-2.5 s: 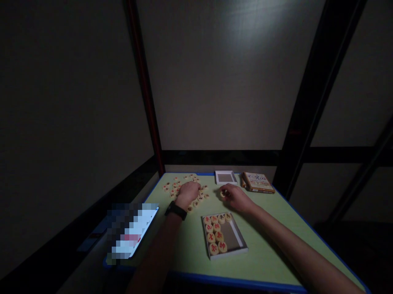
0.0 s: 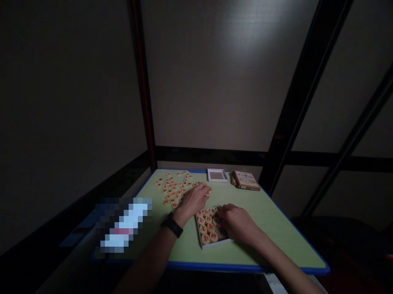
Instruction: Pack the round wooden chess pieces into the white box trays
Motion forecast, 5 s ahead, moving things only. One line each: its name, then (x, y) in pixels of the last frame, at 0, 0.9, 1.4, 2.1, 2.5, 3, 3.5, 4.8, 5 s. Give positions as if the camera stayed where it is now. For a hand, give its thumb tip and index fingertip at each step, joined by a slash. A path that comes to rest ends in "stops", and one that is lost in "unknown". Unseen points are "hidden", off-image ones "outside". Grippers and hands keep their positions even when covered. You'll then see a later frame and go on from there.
round wooden chess piece: (209, 193) (215, 200) (215, 218) stops
round wooden chess piece: hidden hidden hidden hidden hidden hidden hidden (201, 182) (212, 187)
round wooden chess piece: hidden hidden hidden hidden hidden hidden hidden (197, 184) (207, 187)
left hand: (206, 196)/(212, 192) (221, 211)/(218, 198) (211, 191)/(210, 199) (211, 190)/(212, 199) (204, 191)/(203, 196) (199, 197)/(200, 189) (189, 188)/(191, 182) (197, 177)/(201, 180) (209, 184)/(209, 187)
right hand: (221, 222)/(221, 220) (222, 206)/(213, 201) (219, 222)/(211, 220) (220, 223)/(212, 216) (220, 194)/(216, 190) (217, 193)/(215, 197) (202, 186)/(194, 182) (199, 185)/(197, 175) (209, 190)/(206, 181)

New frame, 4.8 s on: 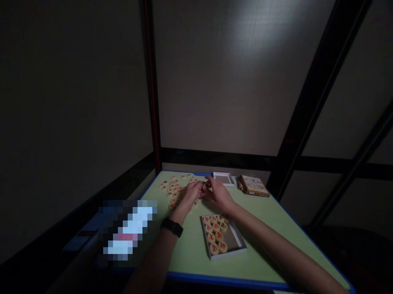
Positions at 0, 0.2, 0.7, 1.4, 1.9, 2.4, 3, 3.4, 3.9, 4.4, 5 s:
round wooden chess piece: (208, 186) (220, 192) (224, 197) (225, 199) (231, 214) (229, 224) (229, 225) (229, 226) hidden hidden hidden
round wooden chess piece: (204, 188) (215, 192) (218, 196) (218, 197) (220, 200) (219, 198) (220, 199) (221, 201) (226, 211) (228, 222) (229, 224)
left hand: (203, 181)/(207, 184) (217, 190)/(217, 192) (219, 196)/(218, 194) (219, 200)/(213, 196) (221, 201)/(218, 194) (220, 202)/(219, 194) (220, 202)/(219, 195) (221, 204)/(221, 198) (223, 212)/(226, 202) (208, 188)/(206, 185) (201, 187)/(203, 184)
right hand: (206, 190)/(204, 179) (217, 195)/(214, 186) (217, 200)/(216, 194) (218, 200)/(218, 195) (230, 219)/(227, 212) (235, 236)/(234, 238) (232, 228)/(228, 229) (232, 219)/(228, 222) (230, 215)/(228, 216) (235, 227)/(230, 229) (226, 196)/(220, 196)

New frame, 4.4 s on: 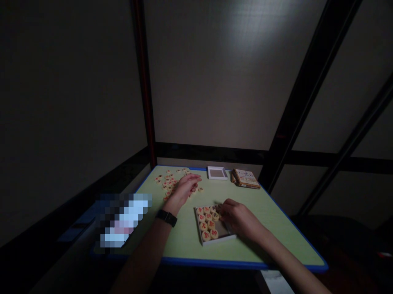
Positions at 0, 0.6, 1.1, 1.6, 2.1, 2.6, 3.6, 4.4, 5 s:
round wooden chess piece: hidden hidden hidden (194, 186) (206, 188) (210, 189) (218, 225) stops
left hand: (202, 181)/(200, 178) (195, 180)/(196, 177) (195, 191)/(194, 187) (194, 192)/(192, 191) (209, 190)/(207, 187) (211, 192)/(207, 188) (212, 188)/(210, 189) (195, 175)/(195, 180) (182, 196)/(187, 191)
right hand: (226, 216)/(222, 218) (219, 188)/(213, 188) (215, 193)/(209, 192) (215, 194)/(210, 194) (207, 194)/(204, 187) (210, 191)/(208, 186) (229, 233)/(222, 232) (229, 223)/(223, 223) (228, 209)/(225, 211)

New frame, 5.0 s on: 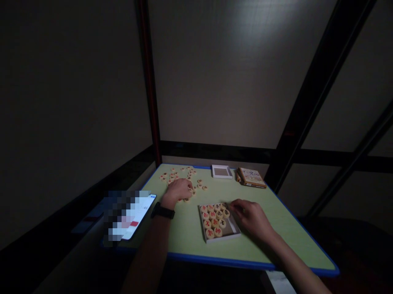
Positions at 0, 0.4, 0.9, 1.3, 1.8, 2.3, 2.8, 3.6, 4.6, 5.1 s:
round wooden chess piece: hidden (189, 186) (224, 202) (225, 210) (223, 223) stops
left hand: (186, 194)/(192, 190) (188, 188)/(187, 188) (228, 207)/(225, 204) (228, 214)/(225, 208) (220, 189)/(218, 194) (219, 191)/(218, 193) (219, 190)/(217, 194) (203, 186)/(209, 182) (189, 203)/(194, 197) (184, 205)/(189, 198)
right hand: (233, 208)/(229, 210) (232, 207)/(229, 210) (228, 208)/(222, 197) (228, 213)/(221, 209) (222, 228)/(218, 223) (226, 226)/(220, 220) (227, 227)/(218, 216) (226, 194)/(221, 193) (224, 191)/(218, 191) (223, 191)/(218, 191)

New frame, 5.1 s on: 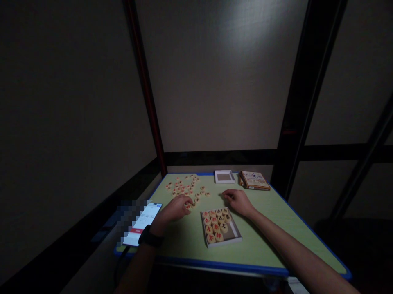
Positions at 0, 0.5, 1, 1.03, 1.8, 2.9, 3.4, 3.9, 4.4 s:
left hand: (187, 212)/(192, 205) (186, 201)/(192, 199) (189, 201)/(190, 203) (190, 201)/(191, 202) (199, 199)/(201, 197) (216, 197)/(217, 191) (212, 198)/(216, 192) (214, 199)/(216, 194) (218, 200)/(218, 195)

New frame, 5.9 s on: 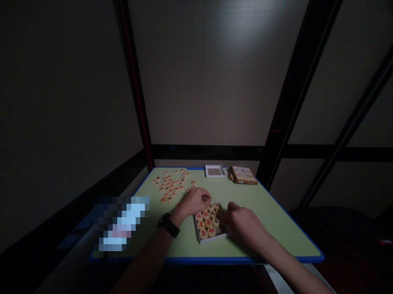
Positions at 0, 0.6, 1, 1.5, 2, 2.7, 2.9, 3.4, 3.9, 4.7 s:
round wooden chess piece: hidden hidden (227, 214) (223, 219) stops
right hand: (228, 218)/(227, 221) (230, 223)/(225, 220) (234, 218)/(225, 219) (230, 222)/(224, 220) (227, 222)/(224, 222) (225, 215)/(224, 215) (225, 227)/(223, 221) (230, 225)/(225, 230) (230, 226)/(223, 232) (230, 227)/(224, 234)

